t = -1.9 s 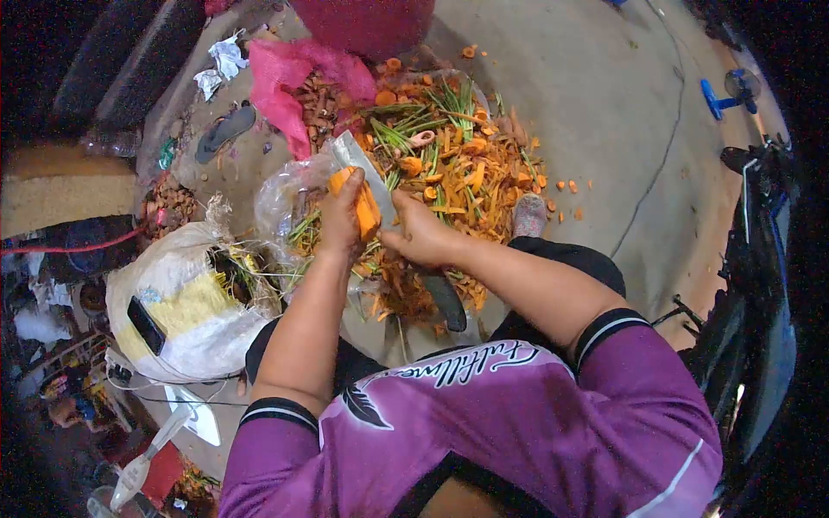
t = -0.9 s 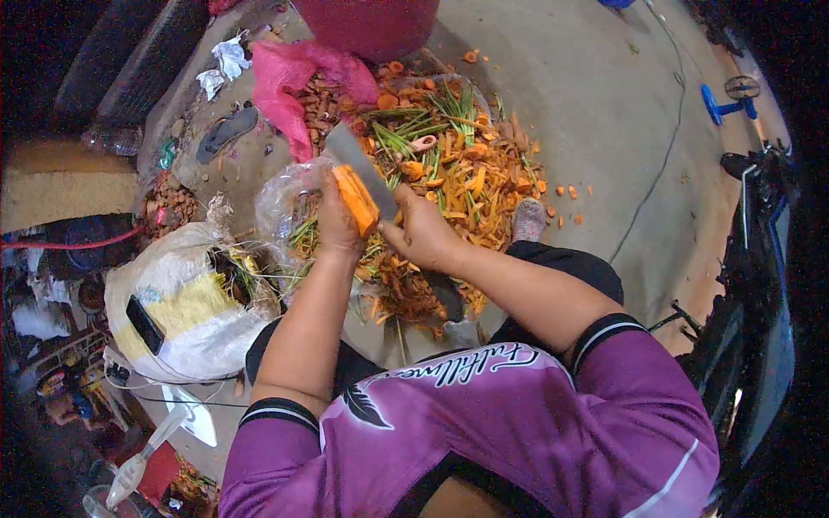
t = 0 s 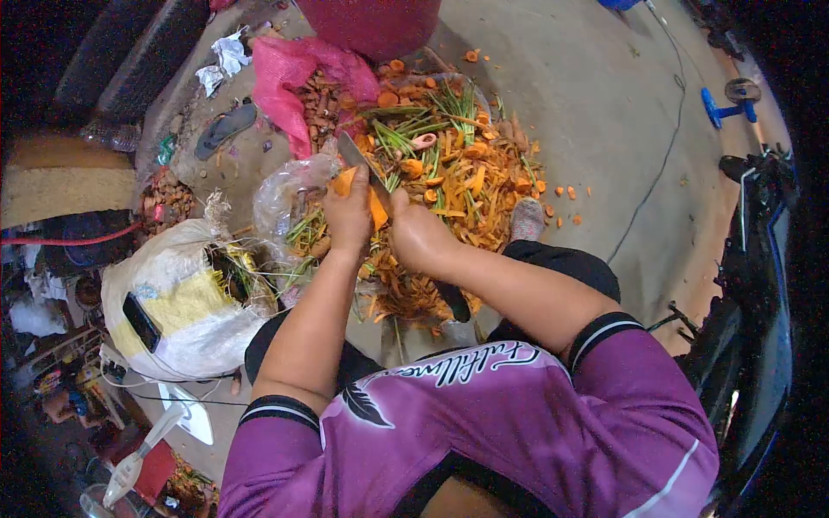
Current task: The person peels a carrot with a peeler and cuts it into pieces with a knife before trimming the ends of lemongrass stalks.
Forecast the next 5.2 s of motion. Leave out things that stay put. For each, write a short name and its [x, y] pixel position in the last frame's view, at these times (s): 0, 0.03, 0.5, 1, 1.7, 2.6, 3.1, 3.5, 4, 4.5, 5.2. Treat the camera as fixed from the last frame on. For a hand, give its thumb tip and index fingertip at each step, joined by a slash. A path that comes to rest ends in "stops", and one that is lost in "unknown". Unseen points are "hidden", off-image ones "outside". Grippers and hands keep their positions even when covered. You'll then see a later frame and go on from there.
large knife with black handle: [389, 205] [388, 205] [392, 190] [423, 180] [443, 177] [413, 224] [422, 217] stops
pink Y-shaped peeler: [422, 141] [422, 141] [422, 141] [422, 141] [422, 141] [422, 141] [419, 151] [437, 148] [420, 158] [421, 144] [405, 166]
short carrot with green stalks: hidden hidden hidden hidden [317, 252] [322, 243] [320, 242] [281, 176] [349, 214] [372, 204] [379, 211]
left hand: [363, 170]/[363, 175] [364, 171]/[363, 176] [353, 165]/[358, 176] [325, 166]/[353, 172] [267, 110]/[271, 109] [322, 241]/[313, 240] [320, 253]/[311, 240] [300, 185]/[293, 179] [368, 224]/[361, 206] [374, 234]/[379, 202] [381, 236]/[374, 214]
right hand: [403, 221]/[403, 210] [402, 221]/[403, 210] [414, 204]/[414, 194] [420, 194]/[432, 170] [432, 190]/[446, 165] [431, 223]/[419, 206] [427, 154]/[427, 145] [434, 143]/[440, 139] [414, 162]/[411, 148] [417, 131]/[416, 141] [395, 163]/[399, 170]

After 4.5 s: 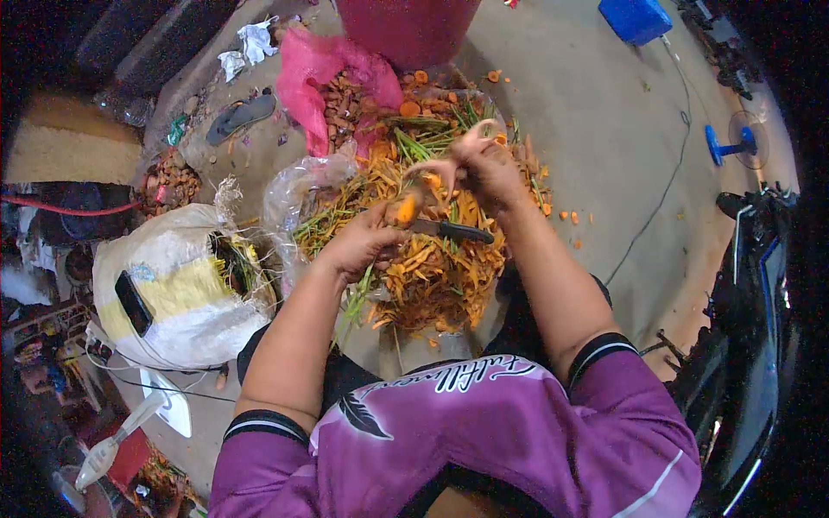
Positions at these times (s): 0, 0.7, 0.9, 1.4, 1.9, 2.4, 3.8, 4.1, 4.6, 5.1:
pink Y-shaped peeler: [456, 155] [439, 175] [487, 149] [463, 159] [464, 164] [477, 158] [438, 181] [488, 153] [473, 164] [458, 173]
short carrot with green stalks: [407, 207] [407, 216] [410, 207] [404, 204] [417, 215] [414, 211] [405, 217] [414, 209] [425, 215] [418, 215]
left hand: [407, 236]/[412, 206] [408, 241]/[402, 218] [412, 238]/[402, 215] [421, 233]/[412, 195] [415, 250]/[425, 214] [419, 236]/[417, 209] [403, 240]/[418, 216] [410, 239]/[423, 211] [422, 237]/[426, 219] [416, 234]/[410, 213]
right hand: [459, 143]/[456, 152] [436, 171]/[436, 178] [481, 140]/[480, 147] [465, 146]/[462, 161] [464, 155]/[463, 161] [474, 150]/[475, 156] [440, 177]/[439, 180] [491, 137]/[486, 145] [472, 153]/[471, 159] [458, 161]/[458, 166]

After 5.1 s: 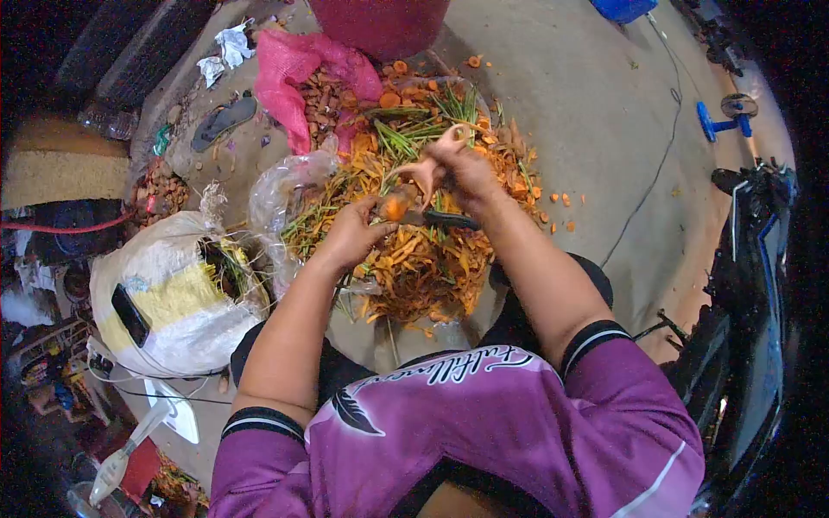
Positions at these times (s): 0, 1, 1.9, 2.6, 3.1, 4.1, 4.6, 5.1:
pink Y-shaped peeler: [435, 161] [440, 146] [443, 146] [520, 108] [437, 162] [429, 153] [455, 140] [449, 138]
short carrot with green stalks: [395, 206] [390, 193] [386, 199] [403, 186] [409, 197] [396, 202] [389, 199] [392, 192]
left hand: [393, 225]/[387, 205] [399, 215]/[391, 195] [392, 218]/[389, 208] [393, 208]/[400, 203] [399, 210]/[399, 212] [380, 220]/[380, 219] [373, 220]/[366, 211] [371, 215]/[366, 204]
right hand: [431, 148]/[433, 153] [434, 146]/[431, 143] [434, 145]/[435, 158] [522, 99]/[519, 108] [433, 152]/[435, 162] [426, 147]/[425, 154] [454, 129]/[450, 136] [449, 131]/[448, 135]

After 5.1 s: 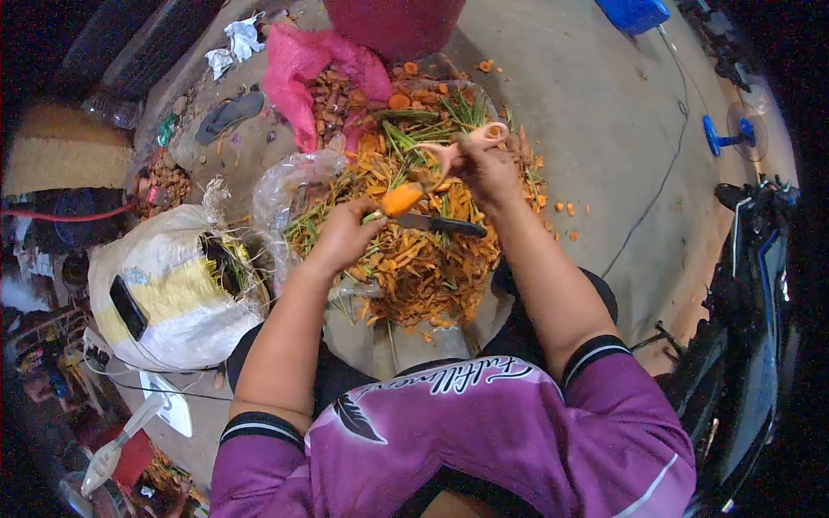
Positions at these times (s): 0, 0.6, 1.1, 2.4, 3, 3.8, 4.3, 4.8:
large knife with black handle: [426, 223] [426, 223] [426, 223] [419, 224] [411, 195] [401, 211] [393, 195] [411, 172]
pink Y-shaped peeler: [462, 146] [472, 142] [455, 148] [348, 148] stops
short carrot with green stalks: [402, 198] [392, 197] [389, 187] [342, 196] [370, 218] [382, 231] [382, 213] [337, 180]
left hand: [379, 221]/[374, 209] [371, 218]/[366, 207] [375, 208]/[365, 193] [356, 209]/[352, 185] [383, 242]/[381, 211] [388, 262]/[390, 255] [396, 232]/[394, 219] [348, 173]/[344, 173]
right hand: [463, 139]/[461, 143] [478, 130]/[472, 133] [460, 136]/[456, 141] [433, 213]/[433, 211] [398, 233]/[428, 182] [390, 245]/[404, 209] [386, 220]/[407, 205] [398, 185]/[414, 182]

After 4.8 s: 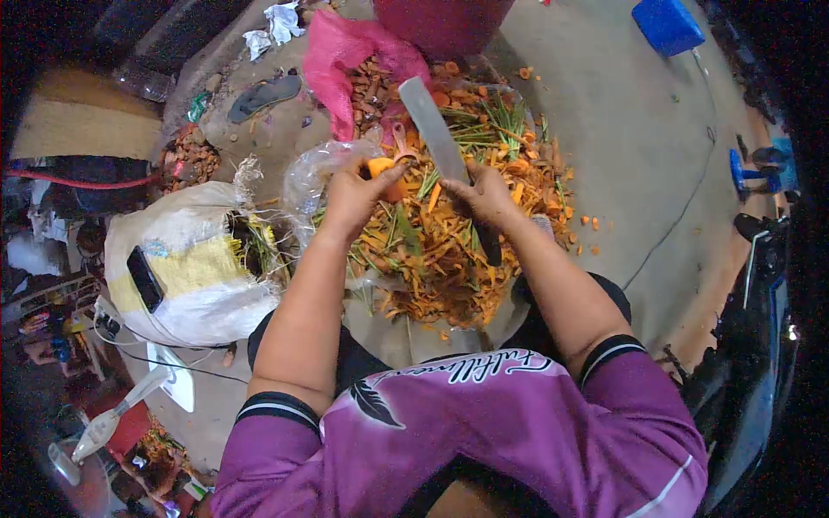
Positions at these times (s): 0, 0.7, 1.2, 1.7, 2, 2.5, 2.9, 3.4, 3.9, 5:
large knife with black handle: [453, 171] [431, 176] [441, 167] [432, 185] [424, 187] [442, 181] [440, 177] [442, 181] [436, 180] [432, 185]
short carrot with green stalks: [383, 171] [403, 191] [417, 179] [418, 203] [413, 205] [404, 195] [405, 187] [415, 193] [411, 196] [407, 200]
left hand: [396, 165]/[391, 165] [396, 171]/[413, 173] [425, 201]/[417, 163] [425, 226]/[416, 206] [421, 225]/[411, 209] [416, 185]/[415, 190] [415, 188]/[418, 174] [447, 223]/[428, 178] [445, 220]/[425, 180] [434, 206]/[427, 196]
right hand: [441, 183]/[455, 181] [407, 206]/[437, 174] [426, 175]/[425, 178] [422, 214]/[434, 203] [418, 204]/[426, 207] [432, 177]/[439, 202] [417, 200]/[435, 179] [413, 200]/[442, 183] [411, 200]/[441, 185] [413, 210]/[436, 185]

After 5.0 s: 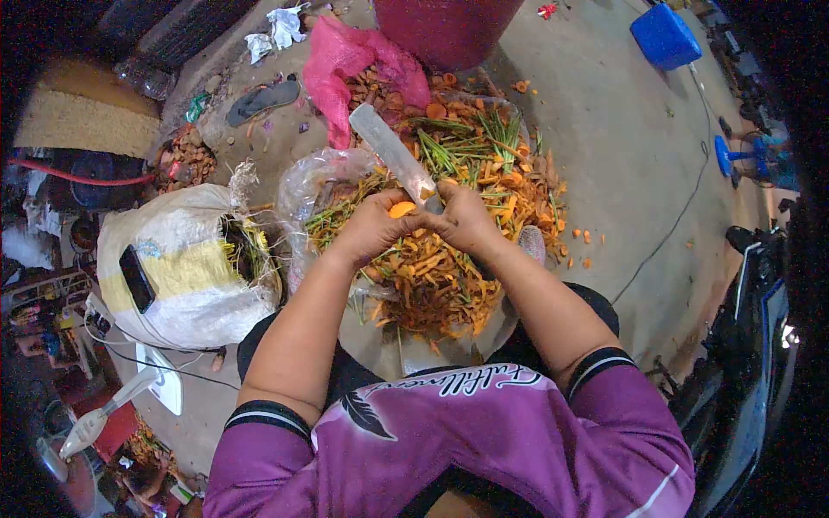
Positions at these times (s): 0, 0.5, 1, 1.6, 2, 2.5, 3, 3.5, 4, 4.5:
large knife with black handle: [427, 196] [435, 183] [439, 177] [460, 190] [450, 212] [431, 247] [424, 255] stops
pink Y-shaped peeler: [396, 152] [396, 152] [396, 152] [396, 152] [396, 152] [396, 152] [390, 156] [405, 172] [454, 189] [476, 165]
short carrot with green stalks: [403, 210] [398, 206] [382, 203] hidden hidden hidden hidden hidden hidden hidden
long unpeeled carrot with green stalks: hidden hidden hidden hidden hidden hidden [366, 196] [319, 114] [350, 152] [413, 190]
left hand: [430, 217]/[423, 207] [389, 179]/[405, 190] [370, 168]/[388, 176] [275, 101]/[289, 89] [273, 229]/[270, 234] [344, 204]/[339, 190] [351, 212]/[345, 205] [312, 142]/[296, 129] [361, 211]/[348, 184] [415, 234]/[418, 217]
right hand: [409, 220]/[431, 196] [420, 188]/[427, 203] [436, 180]/[439, 196] [461, 178]/[464, 203] [438, 202]/[448, 219] [422, 208]/[433, 202] [392, 173]/[394, 166] [415, 181]/[414, 171] [472, 226]/[454, 185] [477, 176]/[462, 160]

